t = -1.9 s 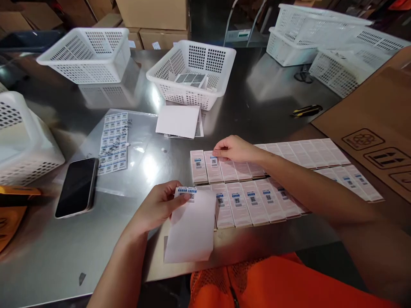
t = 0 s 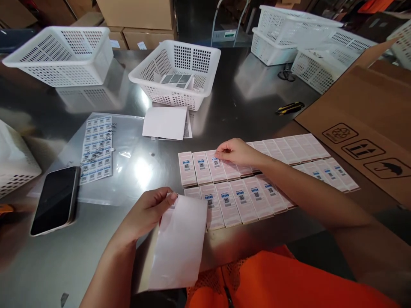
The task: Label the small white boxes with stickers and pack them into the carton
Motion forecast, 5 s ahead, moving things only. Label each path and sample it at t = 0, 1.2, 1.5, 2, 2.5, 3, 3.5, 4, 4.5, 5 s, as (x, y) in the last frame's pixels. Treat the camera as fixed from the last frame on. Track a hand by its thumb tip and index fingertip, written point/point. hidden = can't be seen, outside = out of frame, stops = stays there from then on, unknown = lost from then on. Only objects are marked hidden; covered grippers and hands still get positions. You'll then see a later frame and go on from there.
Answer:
white sticker backing sheet: (180, 241) (198, 239) (195, 233) (196, 235) (191, 228) (263, 243) (293, 231) (266, 229) (261, 227) (252, 226)
left hand: (179, 192)/(170, 208) (179, 192)/(174, 211) (181, 194)/(171, 213) (184, 194)/(174, 213) (176, 190)/(171, 206) (247, 230)/(236, 190) (273, 203)/(252, 174) (253, 199)/(236, 175) (256, 198)/(237, 177) (251, 197)/(233, 177)
right hand: (213, 155)/(218, 159) (191, 204)/(188, 202) (229, 148)/(231, 151) (228, 153)/(230, 157) (226, 158)/(233, 140) (272, 214)/(253, 185) (314, 197)/(291, 187) (285, 188)/(274, 191) (279, 192)/(261, 185) (270, 186)/(266, 196)

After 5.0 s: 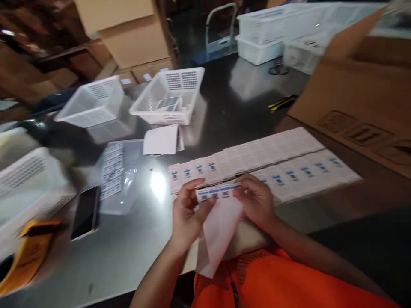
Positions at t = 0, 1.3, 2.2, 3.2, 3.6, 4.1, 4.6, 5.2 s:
white sticker backing sheet: (218, 224) hidden (222, 228) (219, 228) (220, 229) (223, 228) (223, 230) (209, 225)
blue QR sticker: hidden hidden (226, 194) (238, 158) stops
blue QR sticker: hidden hidden (216, 195) (215, 194) (214, 193) hidden hidden (250, 154)
blue QR sticker: hidden hidden (206, 197) (206, 196) (206, 194) (207, 192) (208, 190) (212, 190)
right hand: (232, 187)/(241, 197) (226, 161)/(227, 146) (228, 194)/(225, 188) (234, 152)/(238, 156) (226, 172)/(228, 156) (228, 193)/(220, 187) (227, 198)/(219, 195) (248, 150)/(252, 154)

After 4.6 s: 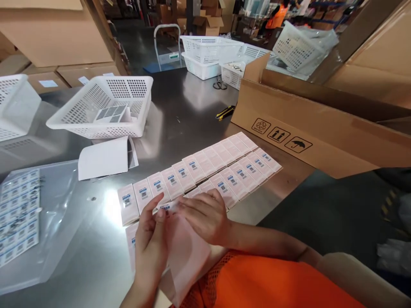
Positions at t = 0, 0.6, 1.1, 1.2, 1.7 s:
white sticker backing sheet: (184, 250) (168, 251) (164, 245) (165, 247) (169, 262)
blue QR sticker: hidden (204, 159) (204, 160) (203, 161) (196, 163)
left hand: (164, 206)/(159, 195) (172, 204)/(168, 194) (173, 206)/(165, 196) (170, 207)/(162, 195) (156, 213)/(149, 197)
right hand: (184, 212)/(177, 211) (202, 156)/(206, 158) (202, 158)/(202, 155) (203, 159)/(201, 140) (173, 216)/(165, 206)

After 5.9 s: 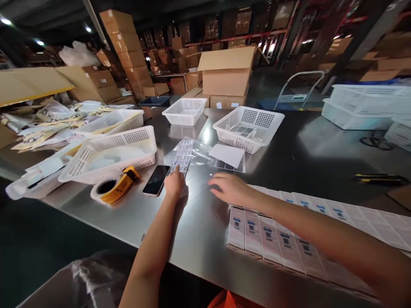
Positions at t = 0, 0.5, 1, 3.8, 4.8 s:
folded QR sticker sheet with grid: hidden hidden (185, 166) (235, 221) (297, 257)
left hand: (178, 173)/(176, 167) (178, 172)/(175, 165) (177, 172)/(175, 165) (234, 209)/(222, 209) (290, 229)/(278, 233)
right hand: (215, 191)/(213, 188) (182, 174)/(186, 174) (189, 170)/(193, 172) unknown

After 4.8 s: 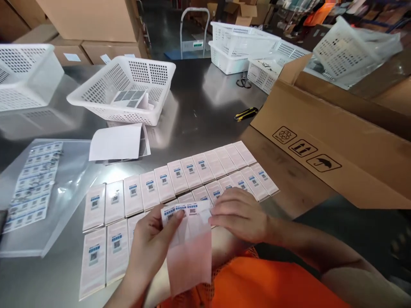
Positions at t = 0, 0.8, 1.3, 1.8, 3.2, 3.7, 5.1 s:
folded QR sticker sheet with grid: (189, 244) (191, 240) (192, 241) (192, 243) (194, 243) (199, 258) (218, 246)
blue QR sticker: hidden (214, 161) (213, 161) (213, 161) (213, 160) (213, 157) (219, 152)
left hand: (184, 211)/(181, 215) (183, 209)/(178, 216) (183, 211)/(178, 218) (185, 209)/(180, 212) (187, 208)/(181, 214) (197, 218)/(202, 214) (228, 196)/(227, 186)
right hand: (217, 220)/(212, 221) (212, 155)/(215, 159) (212, 156)/(213, 158) (217, 150)/(214, 145) (217, 163)/(219, 164) (220, 158)/(219, 160) (221, 150)/(220, 151)

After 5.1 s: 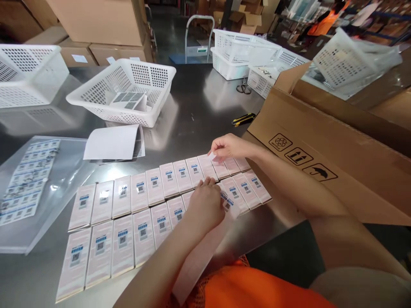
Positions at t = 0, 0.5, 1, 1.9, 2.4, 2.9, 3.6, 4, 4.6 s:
folded QR sticker sheet with grid: (204, 252) (214, 251) (223, 271) (229, 252) (228, 248) (232, 257) (241, 285) (213, 239) (210, 243)
blue QR sticker: (212, 156) (206, 176) (218, 186) (208, 163) stops
left hand: (218, 201)/(219, 190) (199, 221)/(195, 222) (217, 246)/(214, 246) (219, 264)/(227, 270) (224, 262)/(229, 267) (221, 285)/(224, 273) (233, 289)/(228, 277) (202, 208)/(197, 209) (196, 209)/(191, 218)
right hand: (215, 153)/(213, 155) (215, 196)/(206, 188) (218, 180)/(219, 180) (206, 160)/(208, 162) (206, 161)/(208, 162) (208, 162)/(211, 137) (204, 162)/(201, 145) (225, 200)/(219, 185) (206, 208)/(209, 200)

